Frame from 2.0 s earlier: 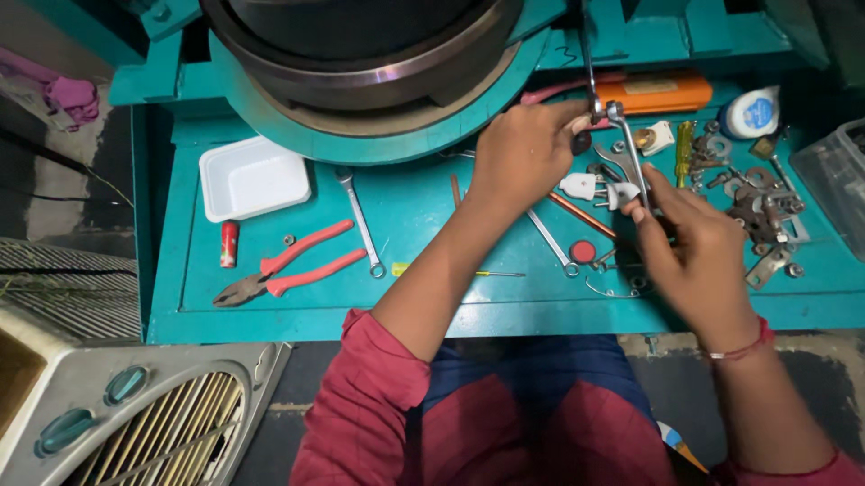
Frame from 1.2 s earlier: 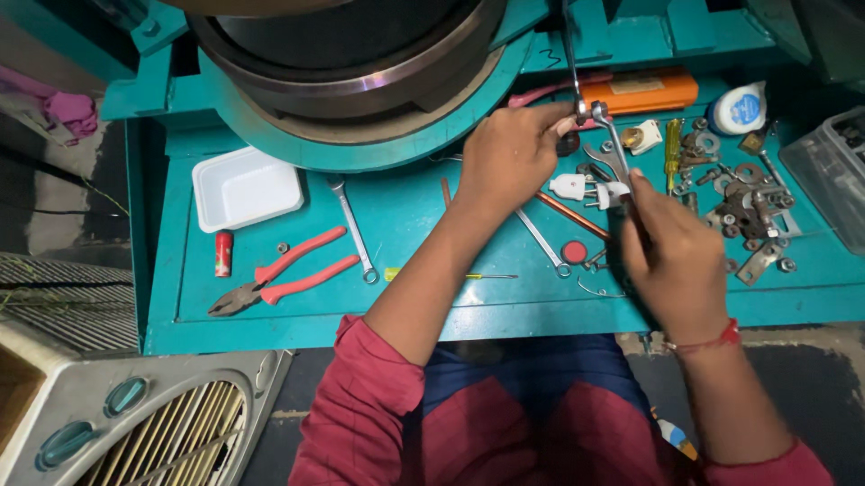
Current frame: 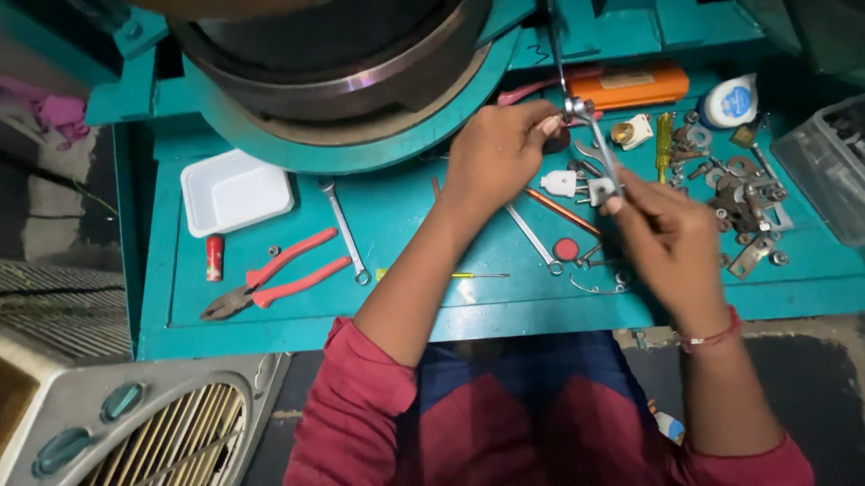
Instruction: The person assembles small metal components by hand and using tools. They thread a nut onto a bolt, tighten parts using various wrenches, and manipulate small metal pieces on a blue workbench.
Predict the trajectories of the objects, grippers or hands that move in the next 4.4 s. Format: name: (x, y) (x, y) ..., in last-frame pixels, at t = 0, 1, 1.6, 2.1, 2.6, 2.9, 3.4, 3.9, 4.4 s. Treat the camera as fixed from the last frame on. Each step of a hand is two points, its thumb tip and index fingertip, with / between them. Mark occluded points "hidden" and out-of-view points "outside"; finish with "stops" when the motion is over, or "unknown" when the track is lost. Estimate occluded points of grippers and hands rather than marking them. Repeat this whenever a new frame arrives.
long double-ended ring spanner: (610, 165) (620, 195) (633, 172) (662, 141) (705, 153) hidden hidden hidden hidden
silver open-ended wrench: (558, 57) (551, 78) (542, 90) (543, 65) (542, 77) (537, 59) (541, 54) (519, 63) (521, 75)
dark bolt with nut: (569, 109) (582, 140) (581, 150) (578, 121) (574, 130) (565, 126) (565, 112) (553, 116) (558, 123)
left hand: (555, 119)/(561, 121) (584, 153)/(578, 129) (600, 163)/(577, 143) (575, 137)/(570, 112) (578, 145)/(571, 120) (574, 140)/(568, 112) (562, 133)/(559, 102) (558, 140)/(550, 97) (566, 146)/(554, 99)
right hand: (614, 203)/(615, 170) (615, 215)/(616, 194) (626, 181)/(626, 145) (607, 130)/(594, 97) (619, 130)/(605, 91) (588, 146)/(571, 102) (572, 122)/(572, 78) (561, 118)/(569, 95) (569, 120)/(574, 108)

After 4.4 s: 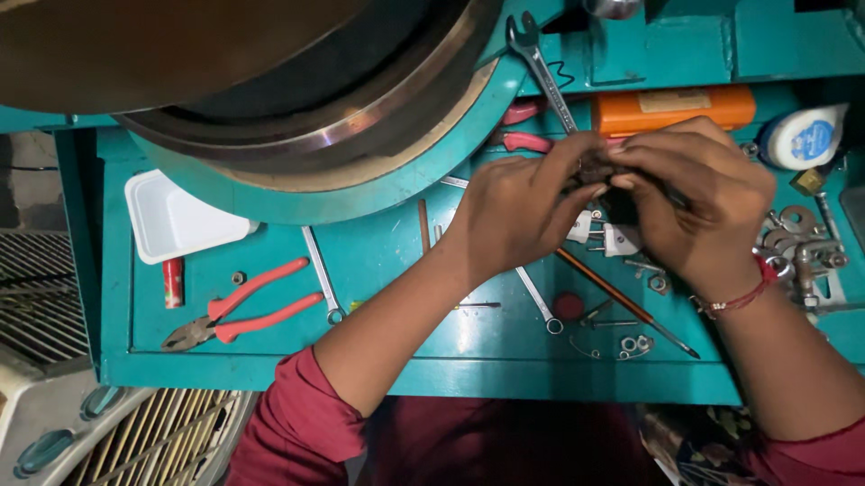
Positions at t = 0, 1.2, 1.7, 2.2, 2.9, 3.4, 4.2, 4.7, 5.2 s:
silver open-ended wrench: (554, 94) (592, 134) (642, 169) (664, 159) (582, 213) (607, 200) (638, 204) stops
dark bolt with nut: (595, 167) (619, 216) (630, 243) (632, 171) (609, 185) (624, 178) (619, 195) stops
left hand: (601, 195)/(595, 137) (588, 225)/(630, 189) (605, 254)/(646, 205) (604, 186)/(603, 154) (550, 180)/(583, 168) (582, 192)/(599, 156) (592, 203)/(603, 187) (589, 203)/(605, 185) (590, 203)/(597, 192)
right hand: (610, 166)/(620, 154) (658, 165)/(665, 123) (624, 191)/(621, 166) (652, 175)/(672, 157) (586, 237)/(574, 246) (600, 224)/(586, 222) (623, 201)/(636, 196) (625, 198)/(637, 190) (594, 213)/(632, 188)

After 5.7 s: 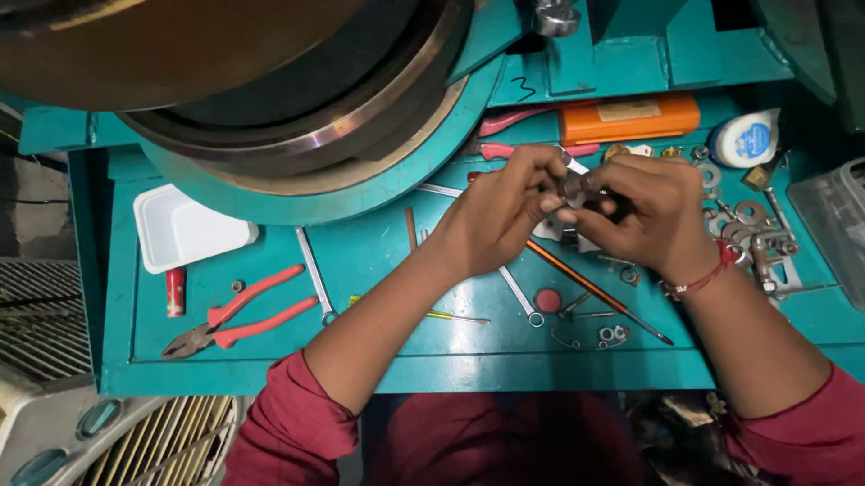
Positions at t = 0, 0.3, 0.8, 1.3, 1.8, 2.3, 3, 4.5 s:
silver open-ended wrench: (597, 196) hidden hidden hidden hidden hidden (582, 200) (568, 194)
dark bolt with nut: (577, 186) hidden hidden hidden hidden hidden (564, 190) (548, 178)
left hand: (561, 194)/(561, 164) (577, 209)/(568, 179) (570, 207)/(560, 177) (557, 179)/(567, 183) (562, 178)/(588, 191) (577, 217)/(573, 235) (564, 177)/(558, 174) (549, 161)/(533, 195)
right hand: (556, 212)/(588, 190) (563, 209)/(577, 199) (549, 221)/(577, 208) (550, 222)/(562, 206) (556, 218)/(555, 197) (554, 232)/(575, 227) (550, 206)/(569, 189) (535, 199)/(557, 186)

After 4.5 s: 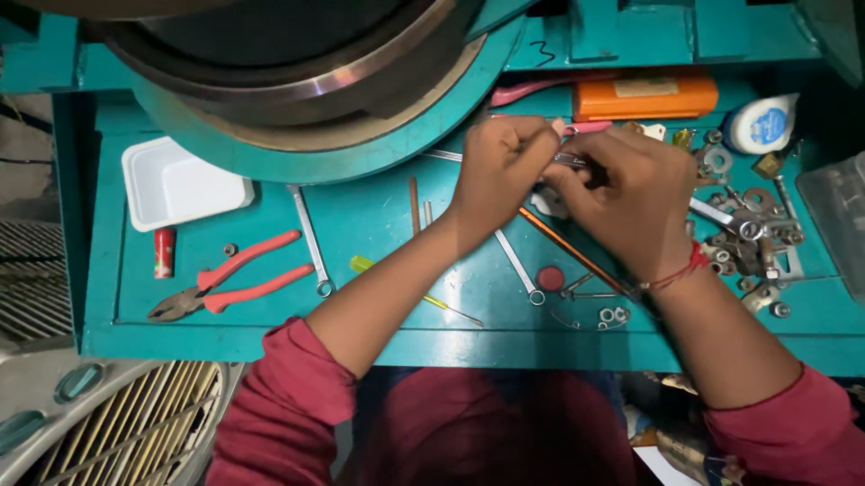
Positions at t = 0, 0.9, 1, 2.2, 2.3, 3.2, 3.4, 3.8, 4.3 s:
silver open-ended wrench: (578, 162) (654, 128) (633, 133) (617, 124) (616, 125) (604, 147) (583, 161) (575, 168) (578, 157)
dark bolt with nut: (558, 146) hidden hidden (503, 120) (504, 120) (514, 127) (514, 126) (518, 125) (528, 124)
left hand: (561, 127)/(542, 163) (527, 121)/(538, 147) (520, 112)/(536, 146) (492, 101)/(517, 134) (493, 108)/(519, 134) (510, 118)/(530, 125) (508, 121)/(528, 124) (502, 124)/(533, 123) (515, 122)/(540, 125)
right hand: (544, 166)/(568, 153) (602, 143)/(648, 129) (590, 149)/(633, 136) (593, 136)/(613, 126) (587, 136)/(609, 130) (568, 170)/(603, 136) (556, 185)/(584, 150) (547, 195)/(564, 157) (550, 187)/(574, 148)

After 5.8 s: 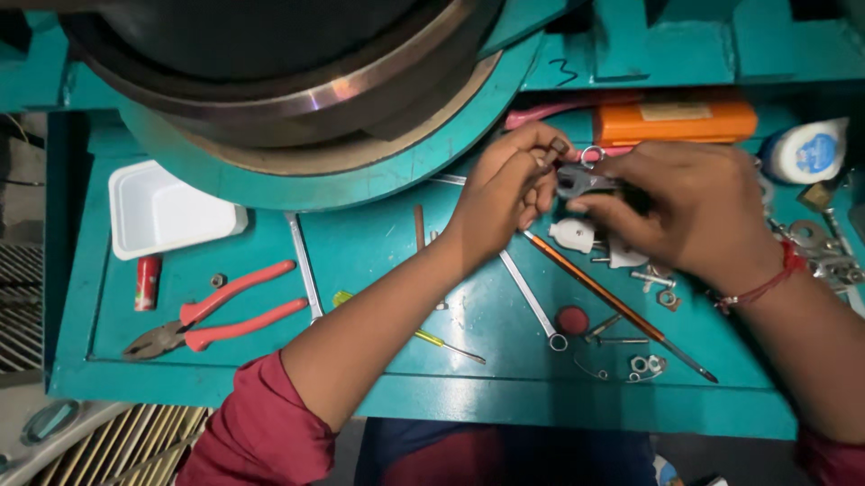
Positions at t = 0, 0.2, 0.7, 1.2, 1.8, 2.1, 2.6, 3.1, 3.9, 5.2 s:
silver open-ended wrench: (601, 182) (590, 175) (599, 164) (599, 164) (596, 177) (601, 180) (677, 257) (613, 203) (650, 234) hidden
dark bolt with nut: (550, 158) (554, 155) (581, 150) (585, 151) (579, 156) (582, 158) (664, 241) (551, 170) (613, 183) hidden
left hand: (537, 154)/(570, 158) (537, 152)/(572, 152) (570, 176)/(588, 123) (571, 175)/(591, 128) (569, 175)/(591, 134) (563, 190)/(596, 138) (630, 269)/(669, 204) (533, 152)/(580, 124) (616, 207)/(624, 165) (604, 254)/(625, 214)
right hand: (580, 210)/(602, 174) (592, 190)/(612, 173) (604, 171)/(612, 166) (606, 166)/(613, 165) (604, 178)/(613, 173) (609, 176)/(616, 179) (742, 213)/(637, 210) (631, 217)/(600, 170) (636, 222)/(633, 163) (698, 191)/(696, 168)

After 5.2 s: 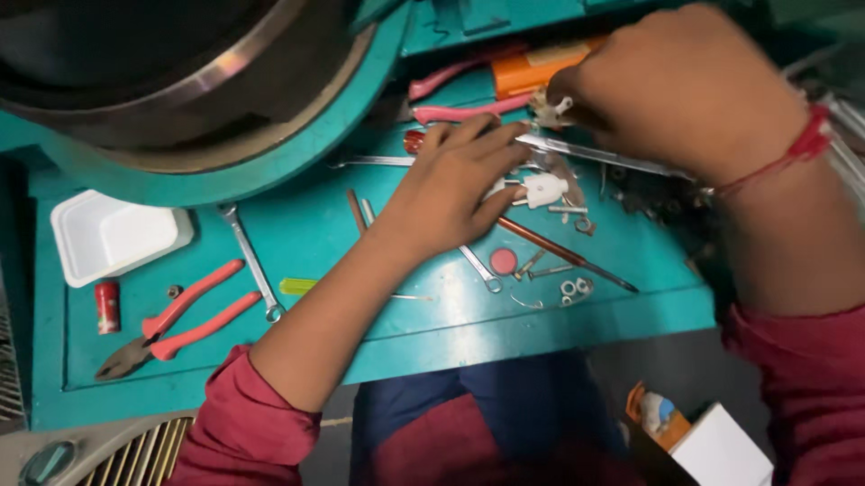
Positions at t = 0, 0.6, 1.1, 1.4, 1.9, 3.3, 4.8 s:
long rusty bolt: (357, 213) (357, 213) (357, 213) (357, 213) hidden (333, 220) (344, 225)
long silver bolt: (369, 213) (369, 213) (369, 213) (369, 213) hidden (338, 227) (360, 263)
small yellow-green screwdriver: (338, 290) (342, 315) (310, 319) (324, 317) (322, 331) (322, 331) (328, 355)
left hand: (517, 199)/(527, 155) (484, 176)/(487, 154) (405, 212)/(436, 148) (395, 194)/(436, 123) (435, 241)/(435, 157) (327, 262)/(320, 243) (351, 272)/(337, 265)
right hand: (587, 119)/(582, 97) (537, 155)/(559, 127) (543, 179)/(592, 168) (537, 184)/(571, 167) (572, 137)/(592, 122) (619, 171)/(604, 158) (607, 195)/(628, 180)

